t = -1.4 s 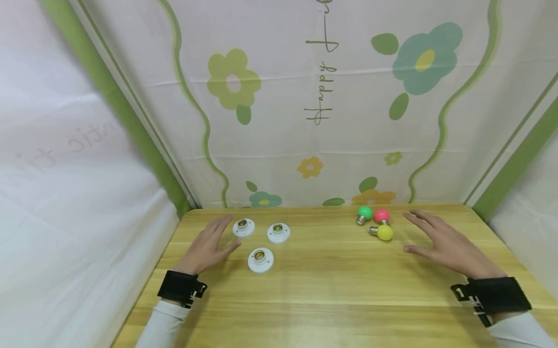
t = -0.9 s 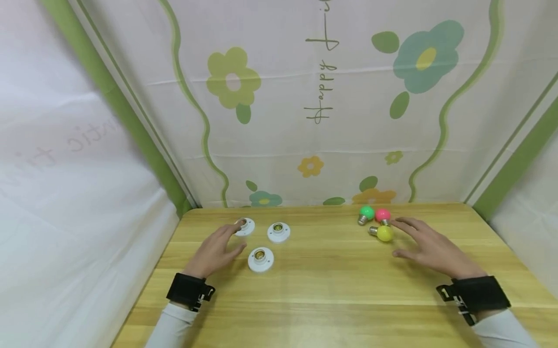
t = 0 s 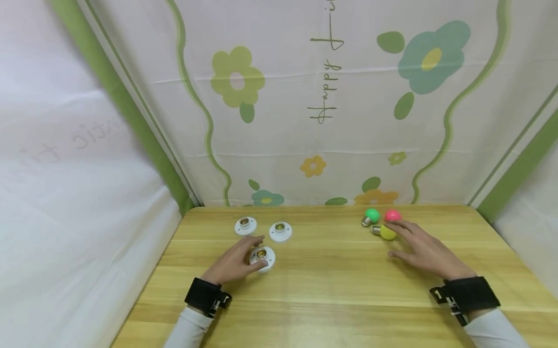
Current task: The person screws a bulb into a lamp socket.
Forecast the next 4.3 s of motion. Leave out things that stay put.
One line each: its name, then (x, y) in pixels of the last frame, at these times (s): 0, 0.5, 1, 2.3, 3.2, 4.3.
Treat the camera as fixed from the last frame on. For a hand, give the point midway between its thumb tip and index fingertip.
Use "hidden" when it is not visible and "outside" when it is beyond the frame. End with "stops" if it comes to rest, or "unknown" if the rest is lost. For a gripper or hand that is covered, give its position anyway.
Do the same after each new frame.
right hand: (390, 241) (387, 236) (386, 238) (385, 235) (381, 239) (373, 237)

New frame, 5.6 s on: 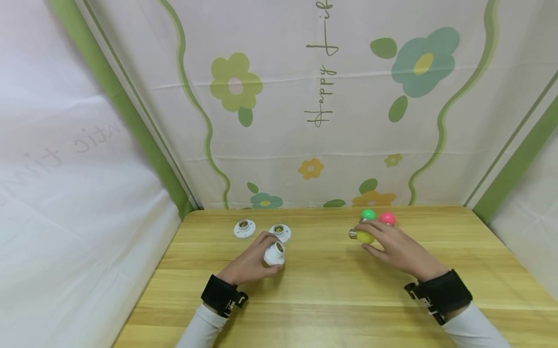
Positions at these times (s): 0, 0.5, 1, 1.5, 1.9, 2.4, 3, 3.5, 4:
white lamp socket: (275, 254) (277, 253) (280, 254) (282, 255) (284, 255) (287, 256) (290, 257) (293, 256) (296, 257)
yellow light bulb: (363, 236) (359, 237) (355, 239) (352, 241) (348, 243) (343, 246) (337, 248) (333, 249) (330, 250)
left hand: (281, 259) (284, 259) (288, 260) (290, 260) (292, 261) (294, 263) (297, 263) (300, 263) (303, 263)
right hand: (361, 241) (354, 242) (350, 245) (348, 247) (345, 249) (341, 252) (335, 254) (331, 255) (328, 256)

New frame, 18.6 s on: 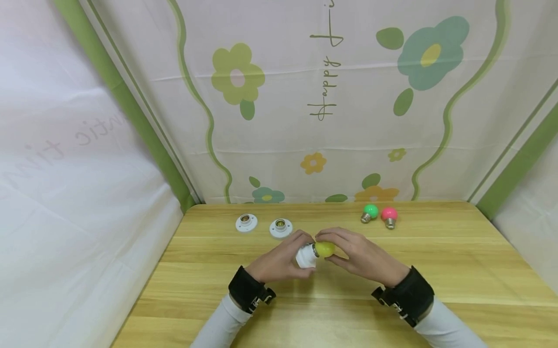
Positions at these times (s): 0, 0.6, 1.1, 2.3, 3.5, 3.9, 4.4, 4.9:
white lamp socket: (306, 256) (307, 256) (307, 257) (309, 258) (316, 259) (319, 260) (327, 258) (336, 257)
yellow light bulb: (323, 248) (324, 249) (325, 249) (327, 250) (325, 249) (326, 249) (331, 247) (338, 246)
right hand: (323, 253) (323, 253) (322, 255) (322, 257) (323, 254) (323, 254) (329, 251) (336, 249)

